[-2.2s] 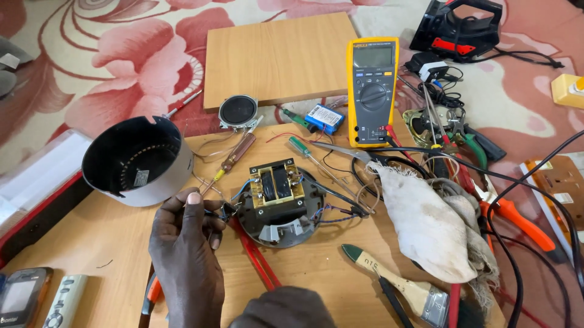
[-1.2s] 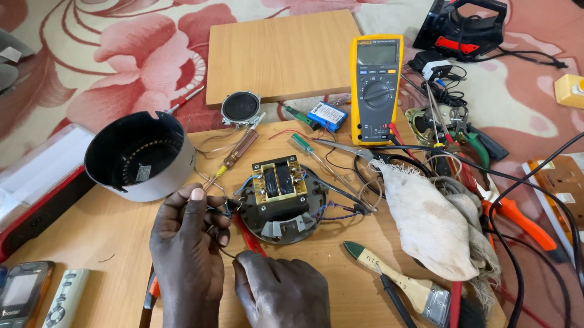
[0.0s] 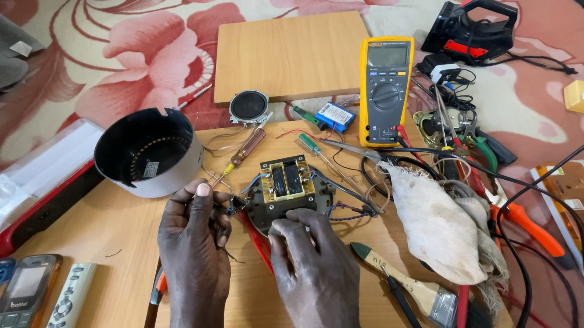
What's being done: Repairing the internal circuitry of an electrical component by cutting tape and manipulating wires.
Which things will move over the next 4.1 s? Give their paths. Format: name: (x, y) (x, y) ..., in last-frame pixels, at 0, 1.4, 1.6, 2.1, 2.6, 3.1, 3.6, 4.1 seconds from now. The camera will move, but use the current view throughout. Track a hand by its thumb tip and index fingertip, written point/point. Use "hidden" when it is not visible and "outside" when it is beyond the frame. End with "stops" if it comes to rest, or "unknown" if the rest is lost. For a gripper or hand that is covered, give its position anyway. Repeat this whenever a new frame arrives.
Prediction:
left hand: (200, 189)/(202, 185) (202, 190)/(204, 189) (202, 189)/(203, 189) (205, 189)/(206, 188) (208, 189)/(210, 189) (209, 191)/(209, 188) (210, 197)/(209, 185) (213, 196)/(209, 185)
right hand: (276, 241)/(280, 225) (273, 245)/(272, 224) (277, 244)/(276, 228) (296, 232)/(298, 220) (279, 241)/(281, 228) (261, 258)/(268, 253) stops

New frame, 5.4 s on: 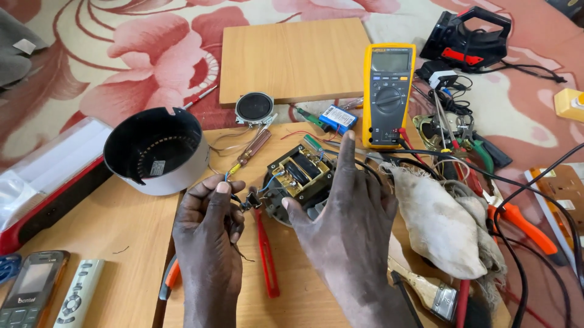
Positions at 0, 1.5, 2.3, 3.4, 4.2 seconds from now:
right hand: (291, 206)/(356, 140) (293, 205)/(346, 136) (293, 214)/(335, 147) (174, 317)/(164, 298) (174, 315)/(163, 295)

